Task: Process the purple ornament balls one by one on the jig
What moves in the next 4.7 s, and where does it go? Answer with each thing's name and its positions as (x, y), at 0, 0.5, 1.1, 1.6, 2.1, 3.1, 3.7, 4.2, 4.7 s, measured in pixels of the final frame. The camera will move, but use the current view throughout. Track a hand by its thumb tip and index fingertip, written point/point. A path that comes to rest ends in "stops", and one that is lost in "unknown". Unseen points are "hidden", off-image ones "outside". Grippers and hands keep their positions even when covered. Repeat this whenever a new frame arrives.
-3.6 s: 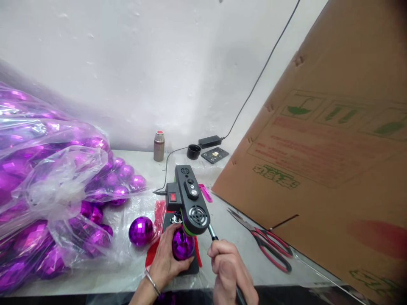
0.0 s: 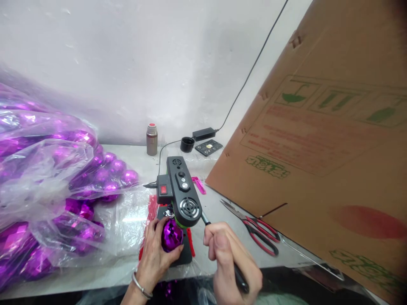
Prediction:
purple faceted ornament ball: (172, 236) (161, 228) (175, 238) (177, 239) (177, 238) (176, 235) (174, 238) hidden hidden
black-handled drill press lever: (223, 252) (223, 253) (225, 250) (218, 259) (217, 261) (208, 259) (223, 249) (217, 250) (217, 251)
left hand: (176, 243)/(169, 218) (166, 234)/(155, 217) (182, 244)/(169, 221) (183, 244)/(172, 222) (182, 244)/(171, 221) (182, 243)/(172, 221) (179, 248)/(166, 225) (135, 225)/(141, 213) (126, 194)/(122, 185)
right hand: (216, 233)/(208, 261) (217, 234)/(210, 263) (217, 232)/(209, 258) (217, 246)/(204, 270) (215, 250)/(202, 270) (211, 259)/(195, 274) (221, 229)/(212, 264) (215, 233)/(205, 256) (214, 234)/(204, 260)

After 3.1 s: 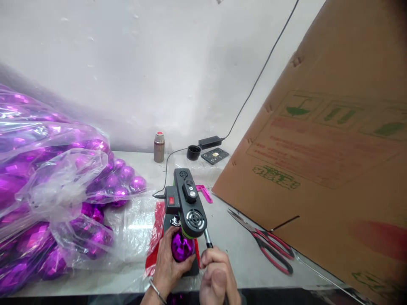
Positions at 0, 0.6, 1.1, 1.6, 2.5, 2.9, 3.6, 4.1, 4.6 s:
purple faceted ornament ball: (118, 197) (118, 197) (118, 197) (124, 199) (173, 246) (179, 251) (181, 244) stops
black-handled drill press lever: (216, 271) (231, 260) (225, 261) (225, 262) (229, 261) (230, 263) (228, 266) (226, 269) (224, 270)
left hand: (188, 254)/(178, 230) (185, 259)/(173, 234) (142, 233)/(147, 220) (134, 200)/(130, 191) (180, 256)/(163, 232) (183, 265)/(170, 236) (186, 251)/(174, 228) stops
right hand: (219, 271)/(203, 286) (229, 239)/(220, 274) (223, 243)/(213, 267) (222, 245)/(212, 271) (223, 240)/(216, 272) (223, 243)/(213, 271) (222, 252)/(214, 277) (224, 257)/(212, 282) (225, 260)/(212, 283)

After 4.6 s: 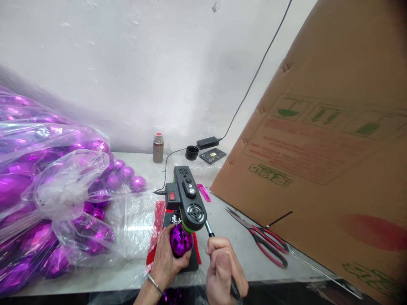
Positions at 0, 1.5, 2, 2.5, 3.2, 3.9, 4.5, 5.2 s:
purple faceted ornament ball: (181, 241) (175, 251) hidden hidden hidden hidden hidden hidden
purple faceted ornament ball: (138, 184) (138, 184) (138, 184) (140, 208) (174, 243) (182, 240) stops
black-handled drill press lever: (222, 260) (225, 248) hidden hidden (225, 253) (225, 255) (223, 258) (223, 261)
left hand: (184, 247)/(175, 226) (181, 261)/(166, 234) (142, 200)/(137, 190) (135, 200)/(137, 199) (178, 248)/(166, 226) (189, 250)/(177, 224) stops
right hand: (222, 250)/(211, 273) (224, 233)/(214, 258) unknown

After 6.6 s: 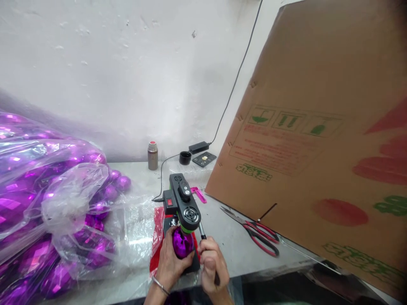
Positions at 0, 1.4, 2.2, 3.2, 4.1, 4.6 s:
purple faceted ornament ball: hidden hidden (164, 241) (182, 245) stops
black-handled drill press lever: (209, 253) (217, 248) (222, 240) (221, 246) (220, 251) (220, 251)
left hand: (190, 250)/(176, 228) (123, 200)/(116, 197) (162, 236)/(156, 228) (188, 252)/(175, 230) stops
right hand: (213, 255)/(202, 266) (211, 240)/(208, 257) (215, 225)/(215, 251) (216, 236)/(210, 255) (216, 244)/(208, 263) (217, 243)/(211, 263)

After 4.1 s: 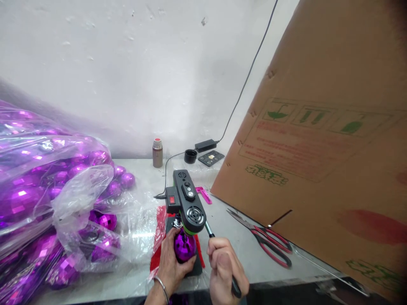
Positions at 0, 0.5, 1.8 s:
black-handled drill press lever: (223, 258) (222, 259) (212, 262)
right hand: (219, 251)/(209, 270) (220, 250)/(212, 271) (215, 266)/(201, 276)

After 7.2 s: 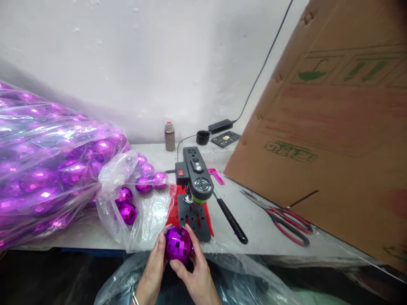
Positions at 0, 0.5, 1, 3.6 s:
purple faceted ornament ball: (177, 245) (184, 255) (188, 252) (205, 250)
left hand: (160, 231)/(171, 225) (179, 256)/(180, 234) (178, 252)/(180, 234) (164, 225)/(162, 214)
right hand: (173, 261)/(183, 226) (211, 256)/(186, 237) (189, 263)/(196, 236) (214, 249)/(201, 248)

